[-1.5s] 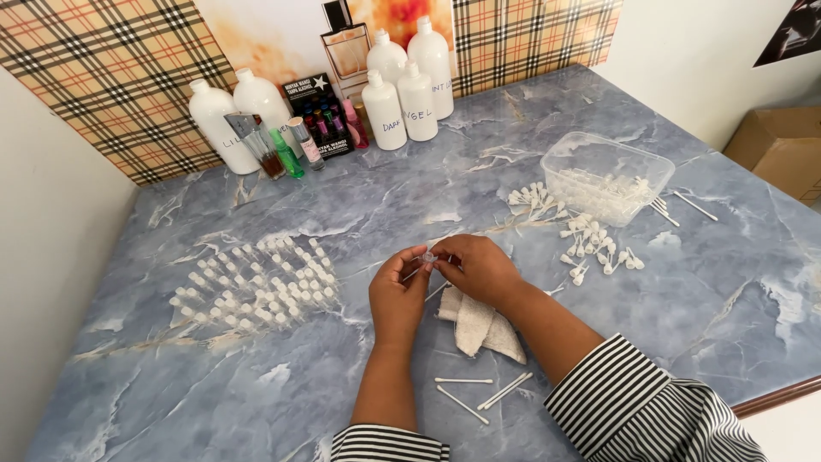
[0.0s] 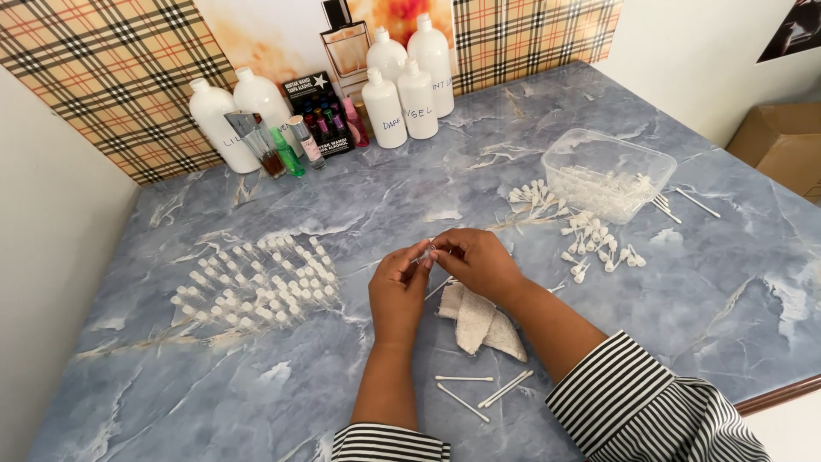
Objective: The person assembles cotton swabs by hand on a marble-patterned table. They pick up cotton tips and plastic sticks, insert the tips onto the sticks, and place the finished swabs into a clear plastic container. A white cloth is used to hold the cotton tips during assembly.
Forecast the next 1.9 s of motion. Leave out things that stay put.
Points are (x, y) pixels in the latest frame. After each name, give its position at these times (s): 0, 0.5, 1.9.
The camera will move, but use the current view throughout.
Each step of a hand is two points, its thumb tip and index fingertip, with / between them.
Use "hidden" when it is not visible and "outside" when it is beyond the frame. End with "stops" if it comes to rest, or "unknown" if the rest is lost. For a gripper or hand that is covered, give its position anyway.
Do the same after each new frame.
right hand: (435, 254)/(431, 249) (437, 253)/(431, 249) (443, 285)/(447, 285)

